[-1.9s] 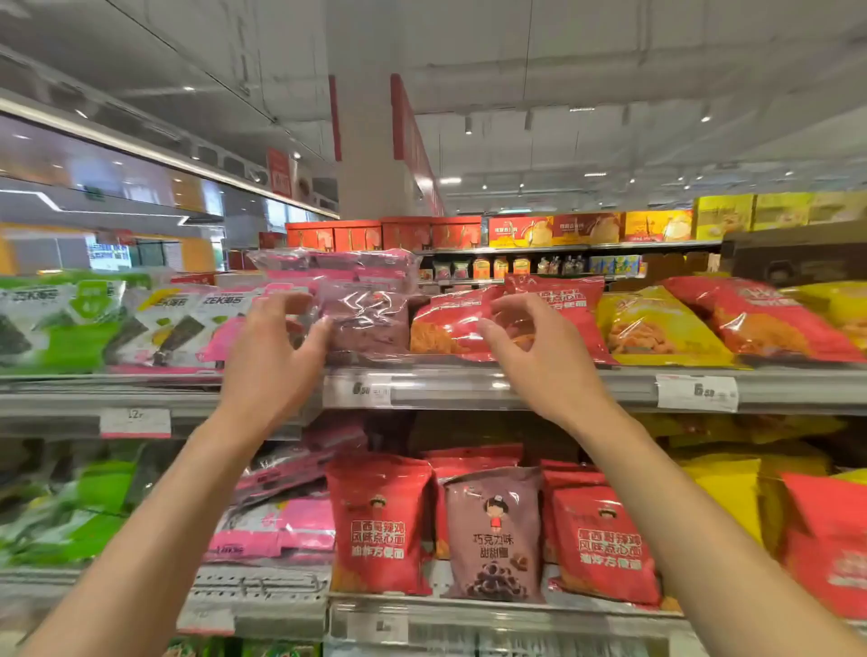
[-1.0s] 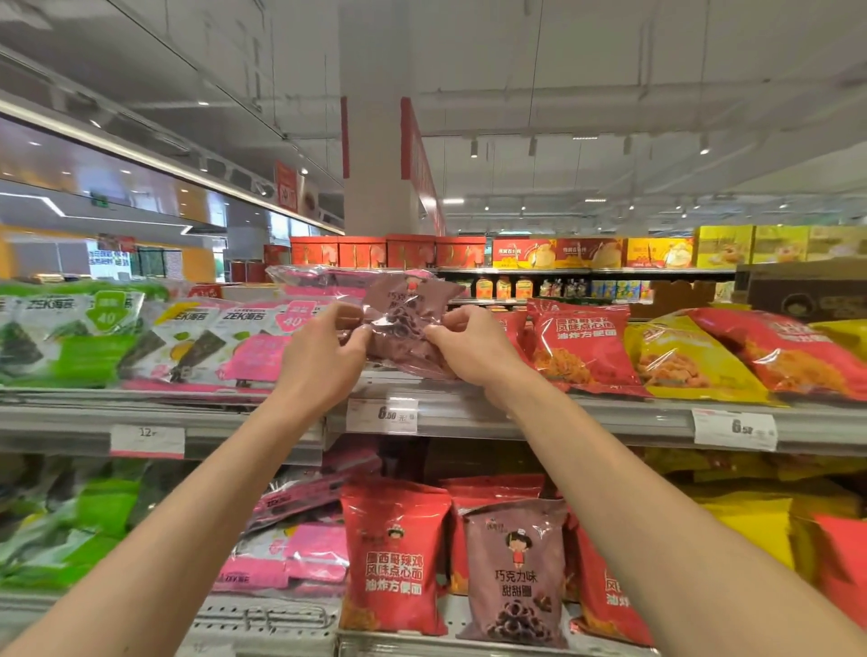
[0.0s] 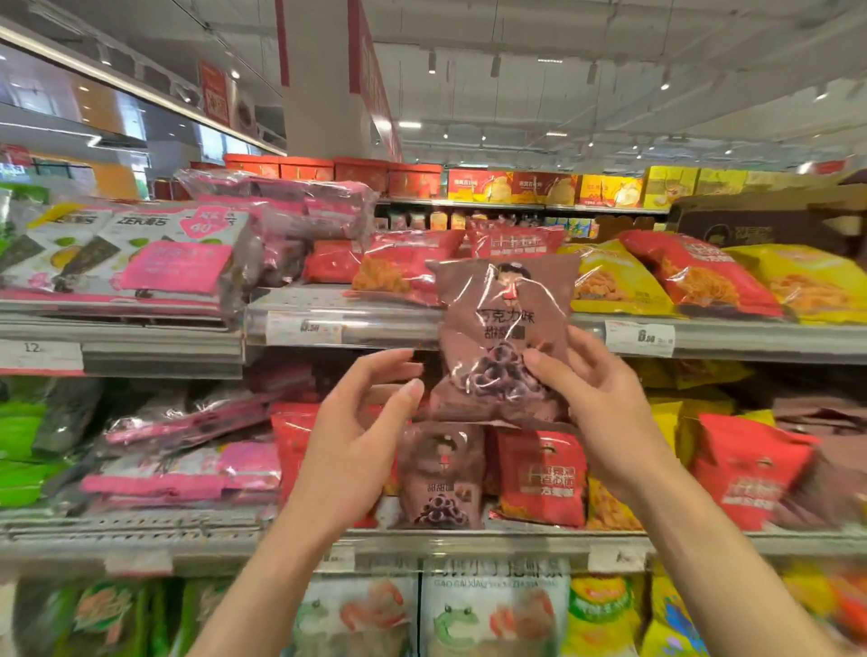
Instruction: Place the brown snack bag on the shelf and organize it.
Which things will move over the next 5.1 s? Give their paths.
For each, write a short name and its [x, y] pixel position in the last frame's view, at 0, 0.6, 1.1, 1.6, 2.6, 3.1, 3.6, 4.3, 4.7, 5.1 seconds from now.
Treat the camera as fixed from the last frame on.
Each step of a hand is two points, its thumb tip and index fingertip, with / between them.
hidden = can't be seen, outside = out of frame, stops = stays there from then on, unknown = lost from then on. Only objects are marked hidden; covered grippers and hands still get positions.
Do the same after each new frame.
brown chocolate snack bag: [501, 339] [843, 535] outside outside outside outside outside outside outside outside
left hand: [416, 383]/[418, 356] [659, 551]/[636, 520] [791, 521]/[776, 496] [849, 474]/[827, 453] outside outside outside outside outside outside
right hand: [522, 358]/[536, 326] outside/[864, 528] outside outside outside outside outside outside outside outside

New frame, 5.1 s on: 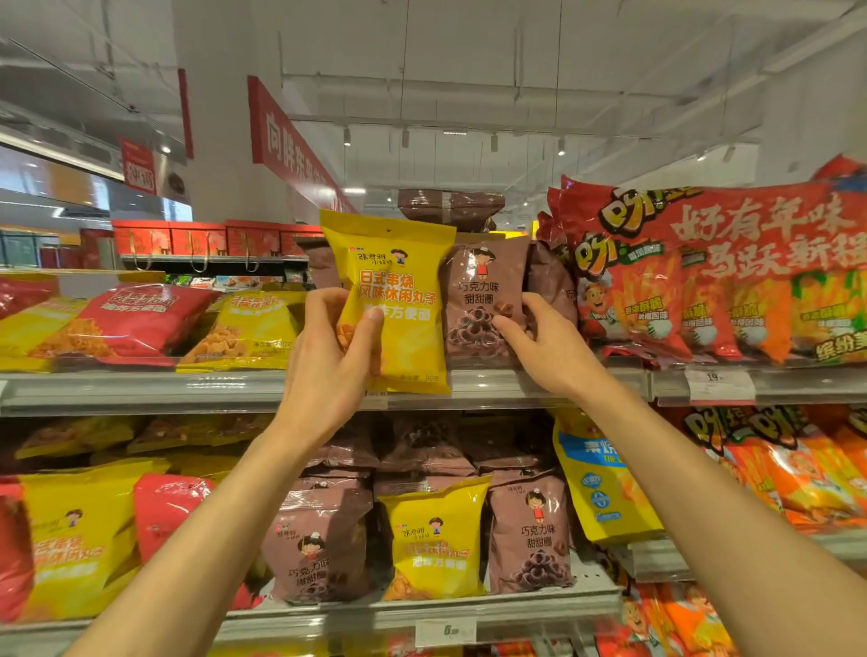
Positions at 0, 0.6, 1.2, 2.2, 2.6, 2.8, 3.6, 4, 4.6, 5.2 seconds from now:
yellow snack bag: [393, 301] [378, 365] [245, 546] outside outside outside outside outside [77, 288] [144, 321]
red snack bag: [125, 322] [125, 322] [125, 322] [125, 322] [125, 322] [125, 322] [116, 321] [117, 288] [213, 302] [219, 309]
left hand: [375, 306]/[354, 297] [361, 379]/[335, 358] [205, 584]/[182, 563] outside outside outside outside outside [33, 271]/[25, 267] [119, 341]/[153, 298]
right hand: [497, 314]/[507, 297] [537, 394]/[534, 384] [437, 568]/[443, 546] [98, 549]/[113, 527] [138, 489]/[150, 468] [99, 442]/[117, 425] [109, 317]/[158, 341] [116, 286]/[167, 277] [227, 301]/[254, 298] [239, 307]/[261, 305]

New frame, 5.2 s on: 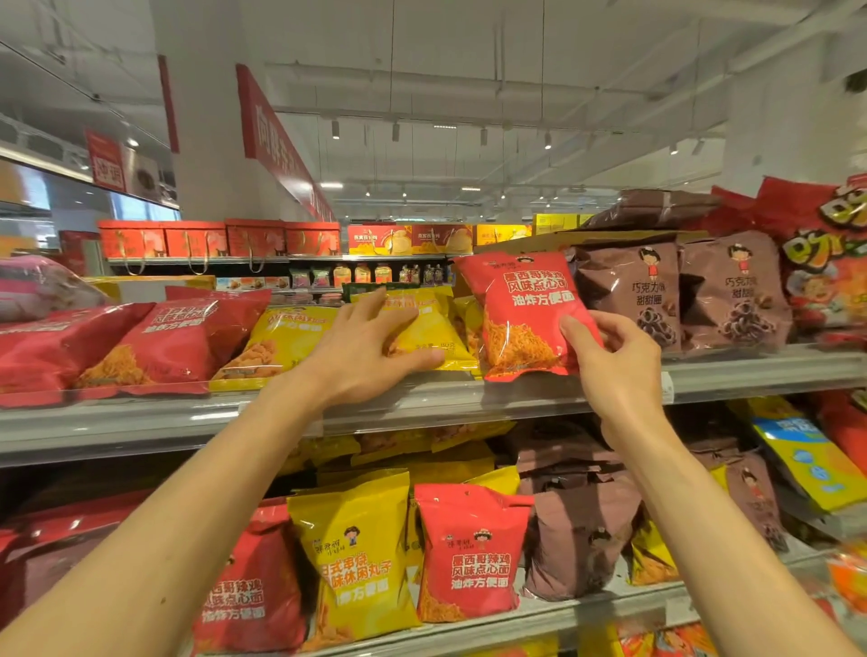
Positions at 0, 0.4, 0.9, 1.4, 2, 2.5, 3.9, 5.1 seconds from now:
yellow snack bag: [423, 329] [418, 331] [404, 332] stops
red snack bag: [528, 313] [531, 314] [520, 328] [460, 426] [247, 483] outside outside outside
left hand: [441, 351]/[417, 304] [438, 351]/[416, 313] [407, 362]/[394, 323] [294, 500]/[288, 471] [12, 555]/[16, 518] outside outside outside
right hand: [567, 311]/[579, 307] [569, 313]/[580, 314] [552, 339]/[559, 339] [502, 441]/[510, 452] [294, 510]/[302, 517] [45, 443]/[63, 458] [85, 438]/[88, 429] [150, 604]/[157, 587]

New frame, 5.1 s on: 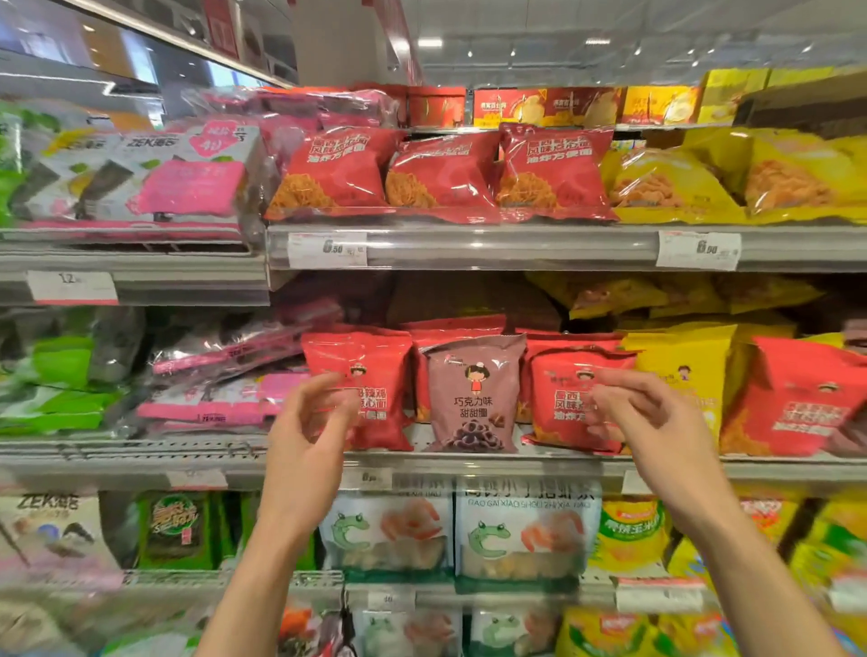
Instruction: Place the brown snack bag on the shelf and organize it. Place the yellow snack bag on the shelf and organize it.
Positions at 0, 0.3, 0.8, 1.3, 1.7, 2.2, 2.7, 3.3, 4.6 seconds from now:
brown chocolate snack bag: [473, 394] [473, 394] [474, 393] [470, 374] [481, 397] [605, 484] outside outside outside
left hand: [352, 394]/[347, 375] [372, 470]/[370, 456] [446, 421]/[427, 397] [451, 385]/[433, 360] [460, 413]/[445, 392] [499, 482]/[496, 464] [699, 524]/[691, 508] outside/[866, 488] outside
right hand: [598, 389]/[596, 378] [595, 466]/[595, 455] [534, 430]/[532, 416] [494, 395]/[502, 371] [504, 422]/[503, 405] [631, 515]/[620, 496] outside outside outside

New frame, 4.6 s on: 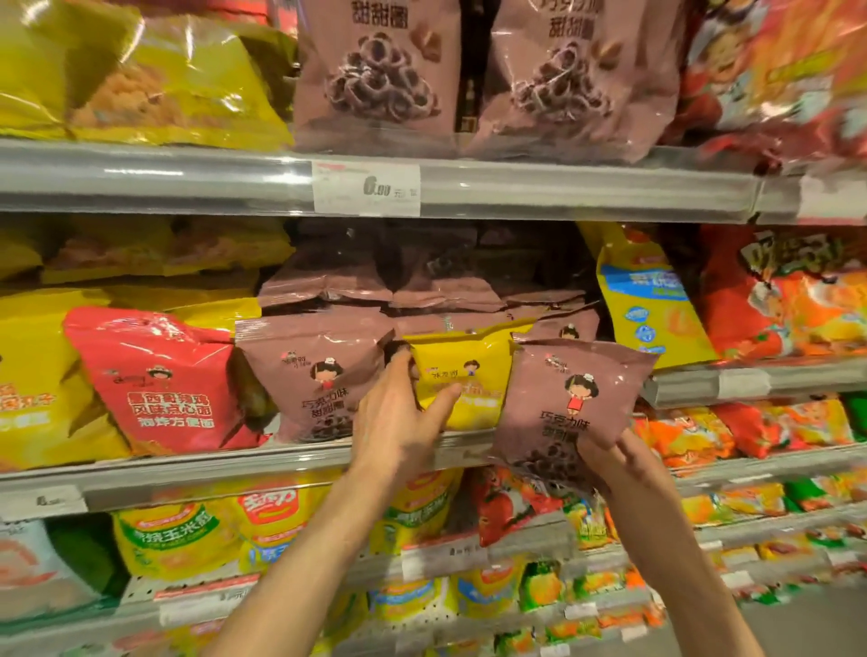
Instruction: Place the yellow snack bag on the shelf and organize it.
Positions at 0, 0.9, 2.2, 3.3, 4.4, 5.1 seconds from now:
brown chocolate snack bag: [569, 410] [517, 372] [456, 369] [441, 374] stops
yellow snack bag: [463, 377] [368, 383] [333, 397] [86, 541] outside [17, 449]
left hand: [458, 382]/[426, 362] [342, 378]/[329, 374] [302, 391]/[298, 385] [4, 549]/[33, 536] outside outside
right hand: [583, 439]/[572, 411] [524, 402]/[526, 374] [480, 403]/[494, 379] [300, 538]/[286, 539] [170, 391]/[204, 372] [176, 366]/[213, 351]

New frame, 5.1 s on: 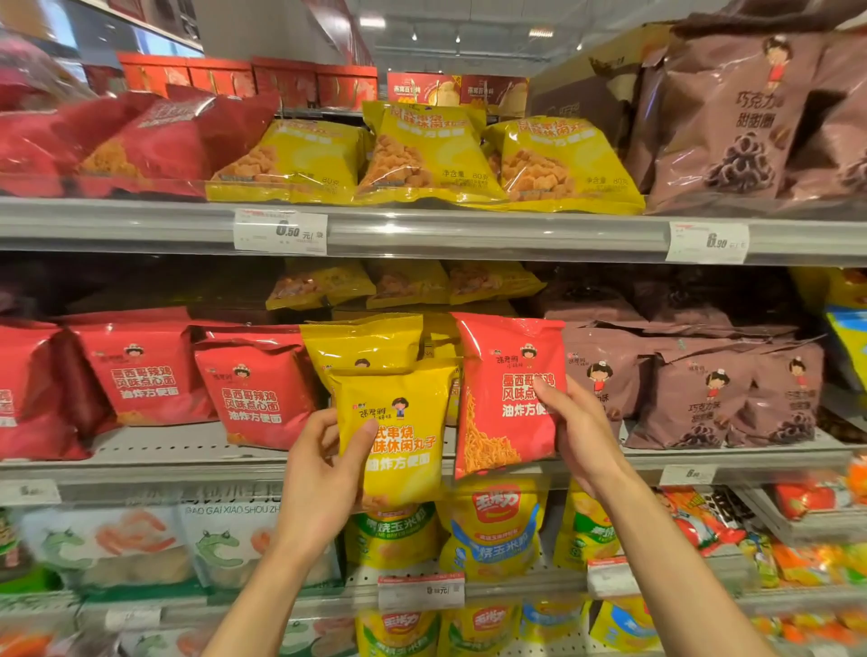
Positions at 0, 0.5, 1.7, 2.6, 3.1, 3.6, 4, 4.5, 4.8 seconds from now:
yellow snack bag: [393, 433] [439, 399] [484, 379] stops
red snack bag: [507, 393] [541, 394] [596, 403] [590, 449] [471, 488] [265, 473] [102, 403] [87, 383] [105, 388]
left hand: [370, 426]/[364, 418] [418, 380]/[412, 386] [506, 410]/[484, 345] [423, 459]/[417, 425] [300, 511]/[297, 485] [92, 466]/[96, 444] outside [22, 404]/outside [20, 409]/outside
right hand: [534, 375]/[521, 366] [564, 383]/[553, 372] [608, 399]/[605, 391] [606, 451]/[592, 434] [492, 492]/[488, 476] [291, 480]/[306, 467] [138, 406]/[167, 388] [120, 376]/[149, 364] [128, 388]/[165, 399]

